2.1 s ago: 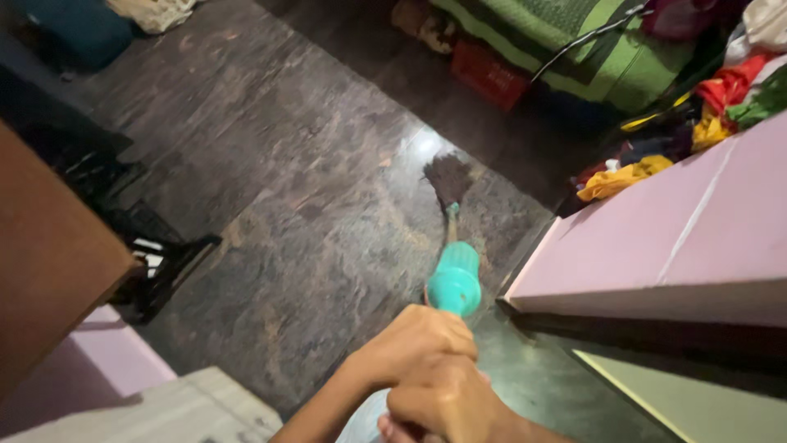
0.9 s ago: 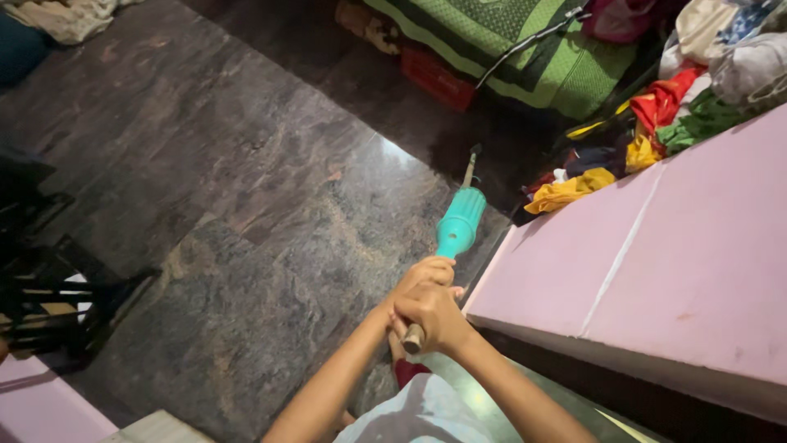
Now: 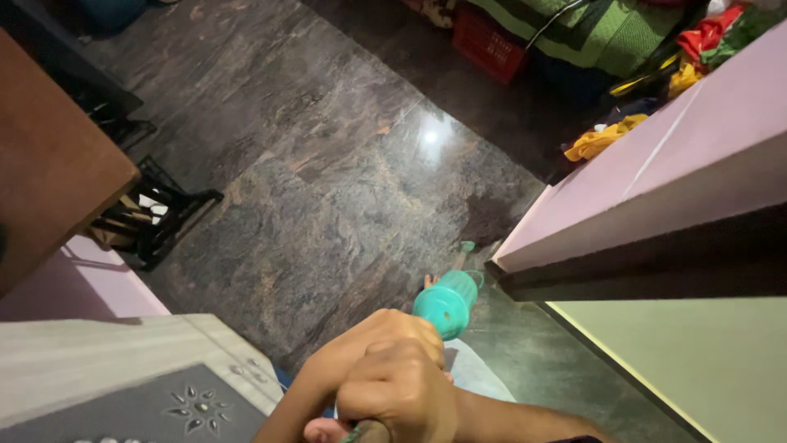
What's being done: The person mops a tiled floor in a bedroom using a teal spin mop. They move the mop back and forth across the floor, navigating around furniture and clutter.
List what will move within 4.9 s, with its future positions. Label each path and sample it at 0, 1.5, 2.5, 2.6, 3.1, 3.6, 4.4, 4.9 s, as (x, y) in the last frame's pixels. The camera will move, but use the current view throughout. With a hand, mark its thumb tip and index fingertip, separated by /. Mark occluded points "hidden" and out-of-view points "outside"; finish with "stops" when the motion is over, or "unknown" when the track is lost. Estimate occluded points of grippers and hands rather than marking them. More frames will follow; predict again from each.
teal spin mop: (446, 302) (509, 165) outside (274, 432) (260, 315) (210, 304) (431, 411) (347, 330)
left hand: (433, 382)/(414, 375) (504, 241)/(491, 234) (377, 428)/(369, 425) (387, 405)/(380, 406) (366, 294)/(364, 305) (294, 297)/(290, 296) (544, 386)/(529, 380) (453, 324)/(443, 325)
right hand: (318, 431)/(378, 415) (433, 261)/(460, 259) outside outside (364, 351)/(385, 330) (293, 346)/(304, 329) outside (466, 418)/(477, 387)

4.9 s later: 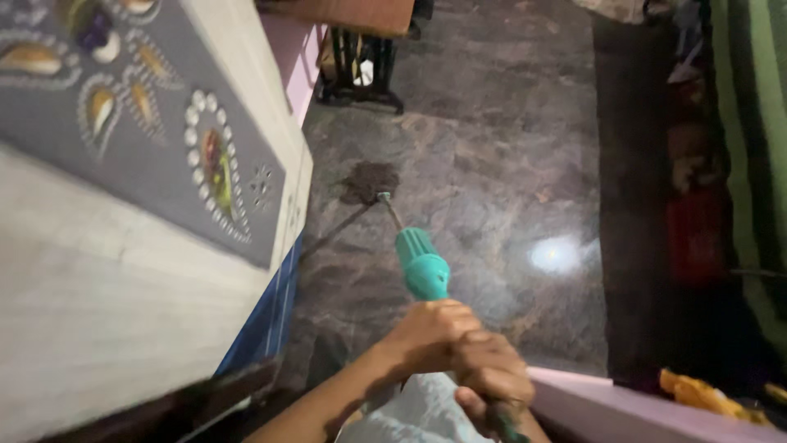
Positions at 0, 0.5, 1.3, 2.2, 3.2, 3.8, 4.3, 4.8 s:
teal spin mop: (422, 262) (438, 124) (441, 329) (480, 215) (504, 419) (511, 408) (552, 263) (558, 310)
left hand: (469, 349)/(462, 341) (459, 181)/(453, 176) (474, 412)/(472, 399) (489, 286)/(485, 278) outside outside (549, 342)/(547, 335) (563, 397)/(552, 383)
right hand: (457, 394)/(472, 393) (438, 186)/(457, 194) outside (471, 295)/(492, 306) outside outside (535, 361)/(554, 379) (544, 413)/(559, 436)

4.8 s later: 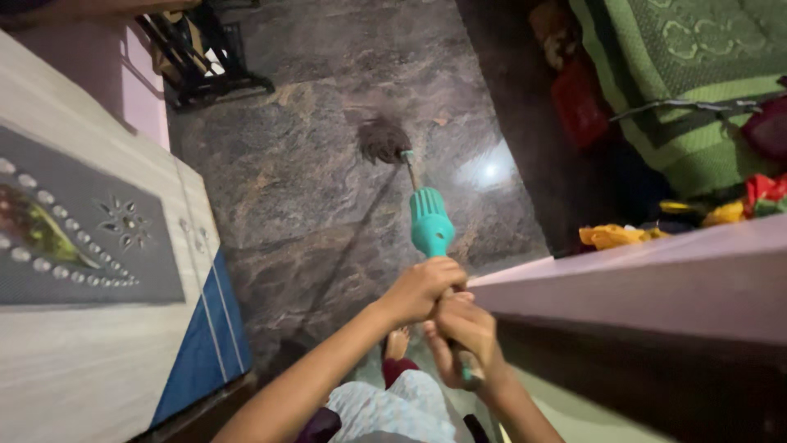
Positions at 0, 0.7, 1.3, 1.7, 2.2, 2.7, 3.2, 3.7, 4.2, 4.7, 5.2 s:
teal spin mop: (430, 221) outside (463, 322) (482, 230) (459, 319) outside outside (205, 326) (206, 256) (283, 442) outside
left hand: (468, 299)/(457, 290) outside (483, 415)/(486, 402) (463, 316)/(467, 309) (465, 400)/(457, 388) outside outside (305, 367)/(295, 365) (281, 298)/(273, 299) outside outside
right hand: (431, 324)/(448, 339) outside outside (427, 338)/(447, 344) (388, 439)/outside outside outside outside (229, 375)/(256, 363) outside outside

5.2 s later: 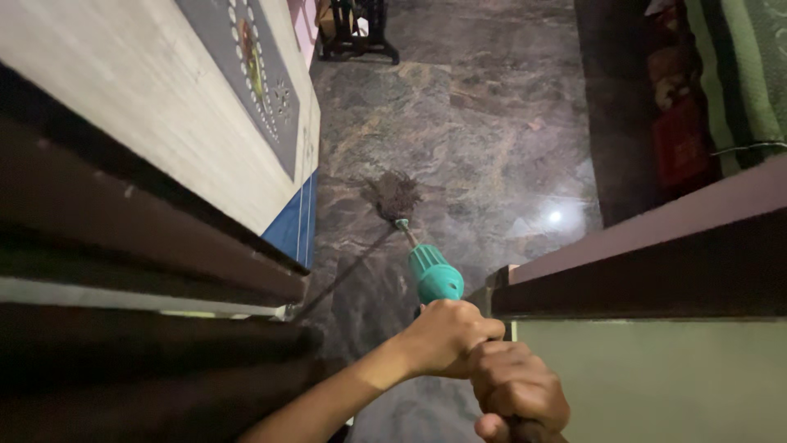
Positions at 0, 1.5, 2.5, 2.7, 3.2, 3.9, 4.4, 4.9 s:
teal spin mop: (434, 273) (443, 207) (462, 159) (469, 127) (493, 139) (442, 210) (473, 127) (502, 55)
left hand: (495, 355)/(483, 343) (487, 283)/(462, 281) (473, 243)/(465, 239) (476, 204)/(475, 199) (505, 220)/(507, 213) (470, 295)/(468, 288) (497, 203)/(485, 203) (502, 122)/(496, 123)
right hand: (482, 426)/(501, 412) (442, 321)/(478, 328) (441, 274)/(453, 265) (454, 218)/(467, 213) (491, 221)/(505, 225) (416, 318)/(448, 324) (441, 205)/(471, 215) (469, 116)/(478, 107)

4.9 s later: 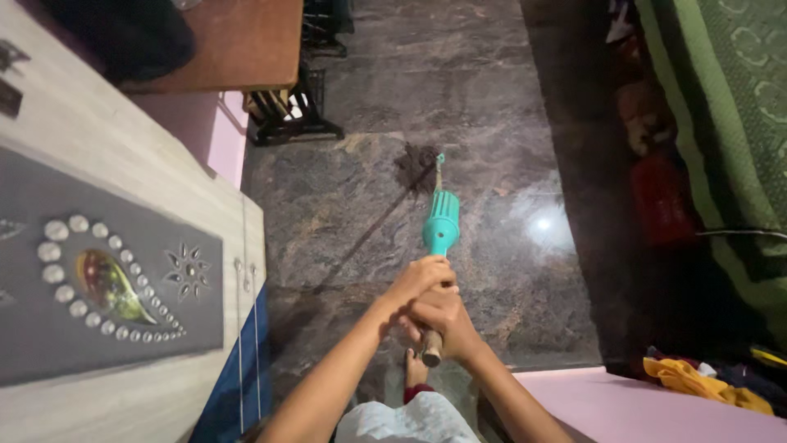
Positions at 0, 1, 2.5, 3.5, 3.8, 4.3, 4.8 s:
teal spin mop: (443, 221) (417, 390) (396, 147) (386, 59) (376, 2) outside outside
left hand: (456, 288)/(450, 285) outside (474, 222)/(480, 196) (446, 135)/(451, 127) (414, 74)/(421, 63) (411, 65)/(419, 41) (371, 47)/(374, 32)
right hand: (406, 334)/(415, 322) outside (470, 181)/(467, 197) (421, 79)/(427, 96) (398, 27)/(401, 32) (402, 16)/(400, 14) outside/(350, 10)

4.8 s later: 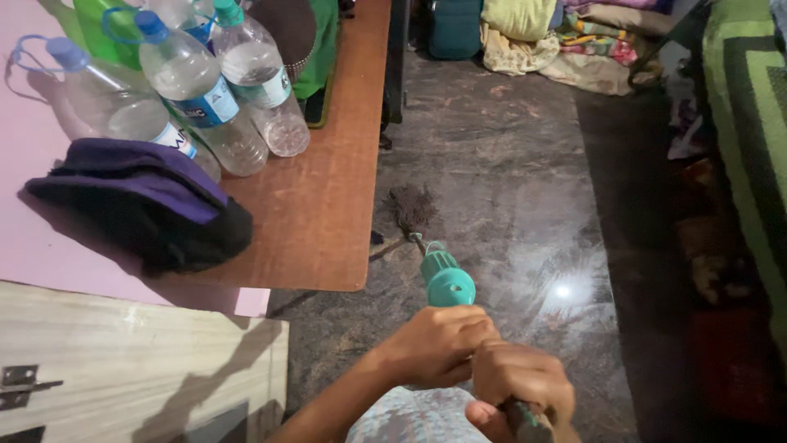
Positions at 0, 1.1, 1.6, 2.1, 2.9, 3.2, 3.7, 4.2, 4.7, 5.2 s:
teal spin mop: (446, 278) (455, 120) (463, 131) (434, 152) outside outside (515, 36) (483, 105) (508, 97) (536, 114)
left hand: (487, 364)/(491, 343) (463, 187)/(464, 177) (474, 196)/(478, 165) (443, 222)/(446, 210) (499, 55)/(501, 49) (492, 34)/(490, 31) (510, 93)/(513, 86) (485, 167)/(484, 162) (512, 94)/(500, 99) (544, 137)/(530, 131)
right hand: (464, 404)/(495, 403) (442, 188)/(464, 190) (452, 193)/(465, 202) (399, 220)/(427, 226) (476, 39)/(493, 40) (472, 9)/(489, 17) (492, 73)/(506, 82) (450, 152)/(464, 163) (480, 164)/(483, 171) (544, 192)/(547, 196)

